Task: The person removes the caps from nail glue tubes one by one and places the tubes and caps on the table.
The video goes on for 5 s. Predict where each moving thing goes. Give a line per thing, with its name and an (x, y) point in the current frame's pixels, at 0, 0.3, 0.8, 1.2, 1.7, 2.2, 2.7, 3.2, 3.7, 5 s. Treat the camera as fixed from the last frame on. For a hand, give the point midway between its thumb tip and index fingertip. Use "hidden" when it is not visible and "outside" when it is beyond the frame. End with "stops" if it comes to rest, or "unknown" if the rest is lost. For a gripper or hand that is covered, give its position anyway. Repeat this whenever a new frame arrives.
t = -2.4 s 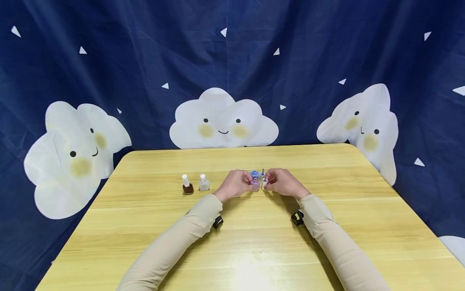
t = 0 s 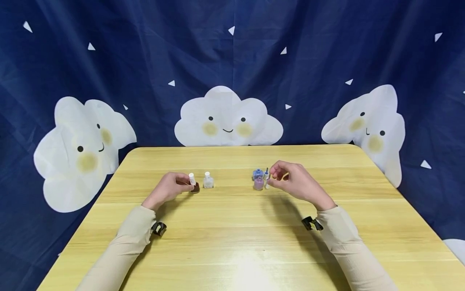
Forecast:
dark red nail polish bottle: (195, 188) (206, 195) (234, 207) (243, 213) (246, 216) stops
white cap with dark red brush: (192, 179) (203, 186) (233, 198) (242, 203) (246, 206) stops
left hand: (192, 186) (203, 194) (232, 208) (241, 213) (245, 216) stops
right hand: (268, 180) (267, 181) (260, 190) (250, 202) (244, 208) stops

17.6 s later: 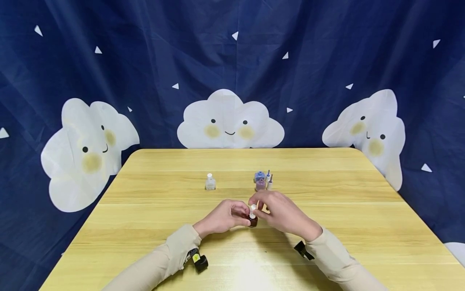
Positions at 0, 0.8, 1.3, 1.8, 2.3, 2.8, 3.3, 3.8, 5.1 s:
dark red nail polish bottle: (253, 221) (253, 221) (253, 221) (253, 222) (253, 222) (253, 222) (253, 222) (253, 221) (249, 206)
white cap with dark red brush: (253, 211) (254, 210) (254, 210) (253, 210) (256, 209) (256, 210) (263, 210) (267, 211) (275, 183)
left hand: (250, 223) (250, 223) (250, 223) (250, 222) (250, 223) (250, 224) (250, 223) (250, 223) (247, 207)
right hand: (250, 210) (249, 212) (250, 212) (249, 211) (249, 212) (255, 212) (264, 212) (270, 213) (275, 186)

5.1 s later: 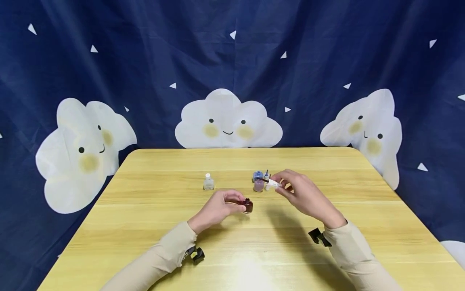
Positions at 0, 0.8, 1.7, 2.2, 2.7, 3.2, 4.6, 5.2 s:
dark red nail polish bottle: (248, 206) (259, 190) (261, 195) stops
white cap with dark red brush: (273, 184) (275, 185) (273, 192) stops
clear nail polish bottle with white cap: (209, 183) (209, 183) (209, 183) (209, 183) (209, 183) (209, 183) (213, 185) (234, 206)
left hand: (245, 207) (257, 190) (259, 195) (259, 196) (259, 197) (233, 193) (208, 186) (229, 207)
right hand: (273, 186) (273, 190) (271, 197) (271, 198) (271, 199) (279, 199) (250, 200) (246, 207)

